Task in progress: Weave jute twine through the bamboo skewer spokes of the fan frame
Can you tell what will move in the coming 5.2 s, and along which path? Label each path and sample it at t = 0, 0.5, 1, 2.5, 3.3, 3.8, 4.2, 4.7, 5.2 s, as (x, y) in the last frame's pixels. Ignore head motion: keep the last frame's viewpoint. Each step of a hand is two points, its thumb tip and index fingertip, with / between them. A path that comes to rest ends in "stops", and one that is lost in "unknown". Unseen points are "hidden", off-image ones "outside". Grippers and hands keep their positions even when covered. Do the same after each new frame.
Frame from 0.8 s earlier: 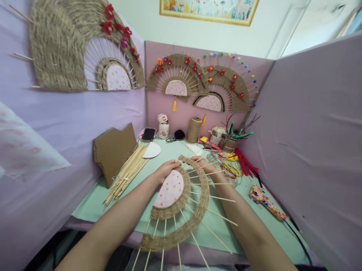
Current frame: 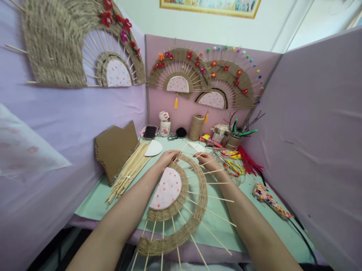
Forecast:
semicircular skewer fan frame with woven jute bands: (180, 199) (176, 198) (178, 202) (175, 197) (172, 193) (171, 187) (168, 185) (170, 182) (170, 182)
left hand: (179, 151)/(182, 152) (177, 150)/(181, 148) (181, 155)/(184, 153) (175, 152)/(177, 146) (170, 147)/(177, 143) (164, 145)/(169, 140) (160, 143)/(165, 138) (157, 141)/(162, 135) (158, 142)/(162, 136)
right hand: (195, 156)/(193, 157) (196, 155)/(195, 157) (201, 148)/(200, 150) (201, 157)/(197, 161) (204, 150)/(195, 159) (204, 147)/(201, 151) (201, 149)/(197, 155) (201, 150)/(193, 157) (202, 149)/(199, 153)

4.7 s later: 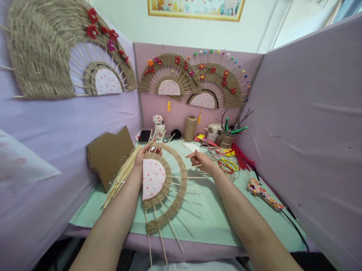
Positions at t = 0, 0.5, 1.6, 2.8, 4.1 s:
semicircular skewer fan frame with woven jute bands: (166, 184) (165, 184) (163, 169) (168, 172) (167, 173)
left hand: (151, 145)/(156, 139) (151, 145)/(156, 139) (139, 144)/(141, 140) (144, 143)/(148, 137) (146, 144)/(149, 144)
right hand: (194, 150)/(187, 157) (195, 149)/(193, 153) (195, 151)/(190, 155) (189, 153)/(186, 149) (197, 161)/(196, 162)

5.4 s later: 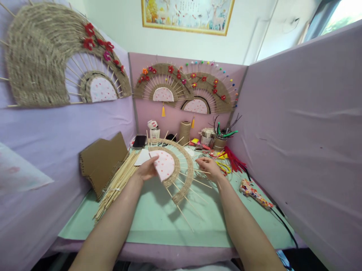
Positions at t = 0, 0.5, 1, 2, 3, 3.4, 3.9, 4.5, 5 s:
semicircular skewer fan frame with woven jute bands: (175, 164) (173, 157) (171, 156) (167, 149) (154, 140) (155, 140) (165, 136) (169, 143) (166, 142)
left hand: (160, 157)/(165, 156) (164, 164)/(168, 159) (161, 162)/(165, 156) (159, 157)/(160, 151) (153, 152)/(152, 144) (152, 151)/(151, 144) (164, 147)/(162, 141) (169, 153)/(165, 148) (167, 152)/(164, 148)
right hand: (197, 160)/(197, 162) (207, 153)/(199, 156) (209, 152)/(199, 156) (207, 153)/(196, 159) (197, 158)/(196, 159) (200, 157)/(191, 162) (207, 163)/(196, 161) (201, 169)/(199, 167) (196, 174)/(191, 174)

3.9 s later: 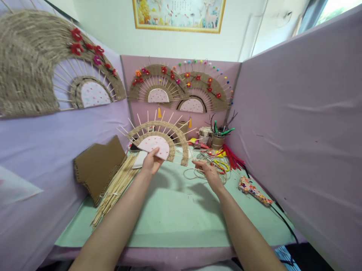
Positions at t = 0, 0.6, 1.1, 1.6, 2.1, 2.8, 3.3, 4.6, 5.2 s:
semicircular skewer fan frame with woven jute bands: (161, 138) (165, 144) (162, 143) (168, 144) (166, 145) (172, 148) (164, 151) (175, 154) (175, 156)
loose jute twine strand: (201, 169) (205, 167) (204, 169) (204, 168) (204, 167) (206, 166) (203, 167) (207, 167) (208, 166)
left hand: (160, 149)/(158, 142) (166, 154)/(162, 150) (163, 154)/(160, 150) (166, 154)/(166, 150) (165, 154)/(164, 150) (171, 159)/(173, 154) (164, 160)/(164, 155) (173, 165)/(176, 159) (173, 164)/(175, 159)
right hand: (203, 163)/(193, 162) (198, 169)/(197, 167) (193, 174)/(189, 175) (198, 169)/(195, 171) (203, 166)/(201, 168) (197, 169)/(198, 173) (198, 169)/(200, 173) (197, 168)/(197, 172) (200, 168)/(200, 170)

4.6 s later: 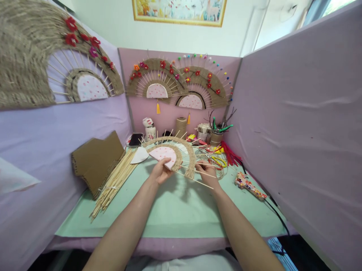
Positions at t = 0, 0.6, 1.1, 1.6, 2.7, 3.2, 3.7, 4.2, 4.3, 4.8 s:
semicircular skewer fan frame with woven jute bands: (173, 149) (174, 151) (177, 156) (174, 158) (176, 156) (167, 145) (162, 150) (164, 151) (167, 152) (170, 155)
loose jute twine strand: (205, 162) (206, 161) (208, 161) (206, 162) (206, 161) (201, 161) (197, 162) (198, 162) stops
left hand: (171, 160)/(174, 155) (171, 159)/(174, 155) (175, 162)/(179, 158) (186, 171)/(195, 169) (170, 161)/(173, 156) (160, 153)/(163, 147) (155, 156)/(157, 150) (155, 158)/(158, 152) (157, 159)/(160, 153) (159, 160)/(164, 156)

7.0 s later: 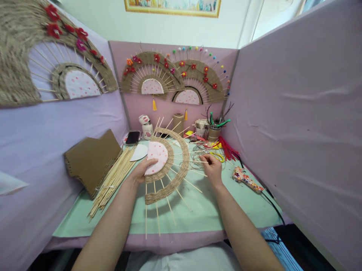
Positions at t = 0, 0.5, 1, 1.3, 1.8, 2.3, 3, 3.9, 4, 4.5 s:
semicircular skewer fan frame with woven jute bands: (169, 161) (169, 164) (170, 167) (173, 170) (172, 171) (171, 172) (174, 175) (162, 178) stops
loose jute twine strand: (199, 157) (200, 158) (200, 158) (201, 157) (203, 158) (203, 158) (205, 158) (205, 159) (206, 159) (203, 160)
left hand: (159, 161)/(160, 155) (158, 163)/(161, 158) (159, 165)/(162, 160) (161, 168)/(165, 163) (159, 168)/(163, 164) (160, 167)/(164, 164) (162, 171)/(166, 165) (149, 175)/(155, 168) (150, 175)/(155, 168) (149, 176)/(154, 171)
right hand: (201, 157)/(201, 159) (208, 154)/(206, 154) (202, 156)/(201, 158) (199, 158)/(197, 159) (206, 154)/(205, 157) (214, 152)/(213, 152) (202, 155)/(201, 158) (189, 150)/(188, 151) (191, 150)/(190, 150) (198, 146)/(196, 146)

